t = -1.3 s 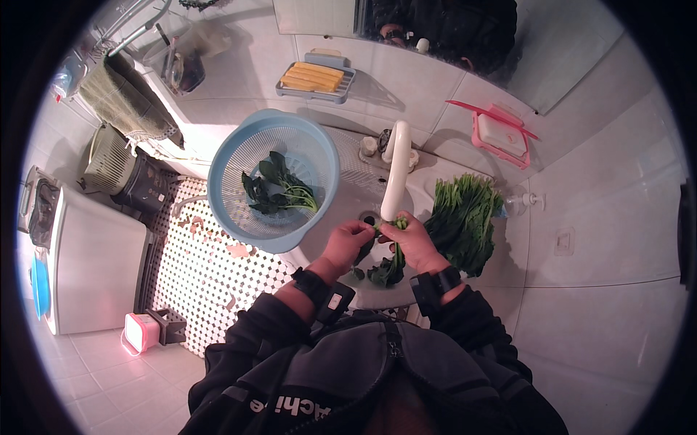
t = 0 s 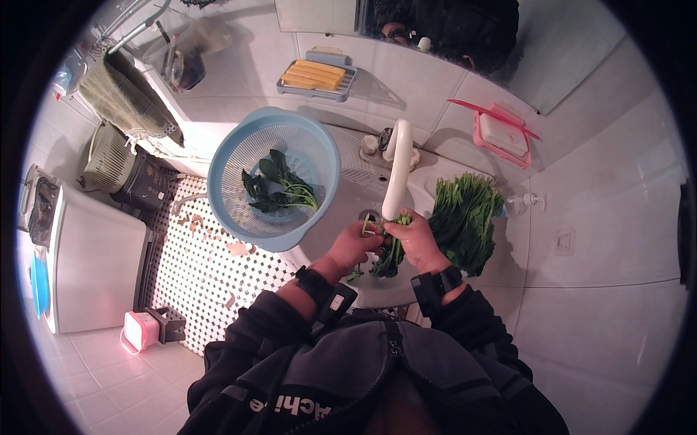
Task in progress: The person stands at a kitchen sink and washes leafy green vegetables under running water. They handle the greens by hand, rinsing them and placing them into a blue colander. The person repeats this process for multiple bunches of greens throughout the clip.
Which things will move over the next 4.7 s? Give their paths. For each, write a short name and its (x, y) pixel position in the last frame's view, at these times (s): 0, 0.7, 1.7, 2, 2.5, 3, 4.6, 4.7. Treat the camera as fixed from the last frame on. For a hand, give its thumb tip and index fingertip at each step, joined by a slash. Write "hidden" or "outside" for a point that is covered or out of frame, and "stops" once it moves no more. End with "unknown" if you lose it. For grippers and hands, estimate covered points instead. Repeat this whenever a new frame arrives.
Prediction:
bunch of leafy greens: (390, 250) (387, 252) (401, 243) (411, 244) (392, 250) (386, 233) (436, 238) (436, 238)
left hand: (380, 237)/(378, 232) (370, 213)/(369, 203) (375, 249)/(374, 248) (365, 245)/(368, 244) (380, 245)/(377, 250) (385, 250)/(375, 222) (408, 258)/(409, 248) (406, 256)/(406, 247)
right hand: (388, 223)/(389, 216) (380, 228)/(385, 225) (416, 198)/(417, 202) (422, 203)/(423, 202) (385, 225)/(386, 221) (389, 210)/(387, 207) (473, 204)/(464, 203) (468, 207)/(460, 207)

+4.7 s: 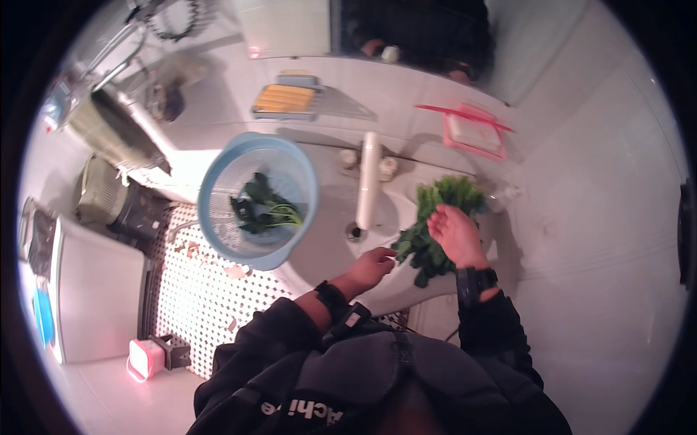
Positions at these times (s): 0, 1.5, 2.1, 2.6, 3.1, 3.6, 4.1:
small bunch of leafy greens: (265, 215) (294, 222) (304, 238) (381, 260) (406, 247) (401, 248) hidden
leafy green sprig: (261, 192) (260, 194) (271, 182) (331, 269) (340, 252) (337, 256) (355, 255)
left hand: (393, 263)/(393, 254) (293, 223)/(299, 208) (274, 161)/(276, 156) (349, 246)/(353, 237) (344, 233)/(348, 231) (341, 246)/(340, 241) (367, 248)/(367, 247)
right hand: (449, 208)/(440, 209) (327, 198)/(328, 203) (346, 197)/(340, 208) (400, 212)/(390, 217) (436, 211)/(432, 215) (419, 215)/(408, 215) (367, 229)/(362, 234)

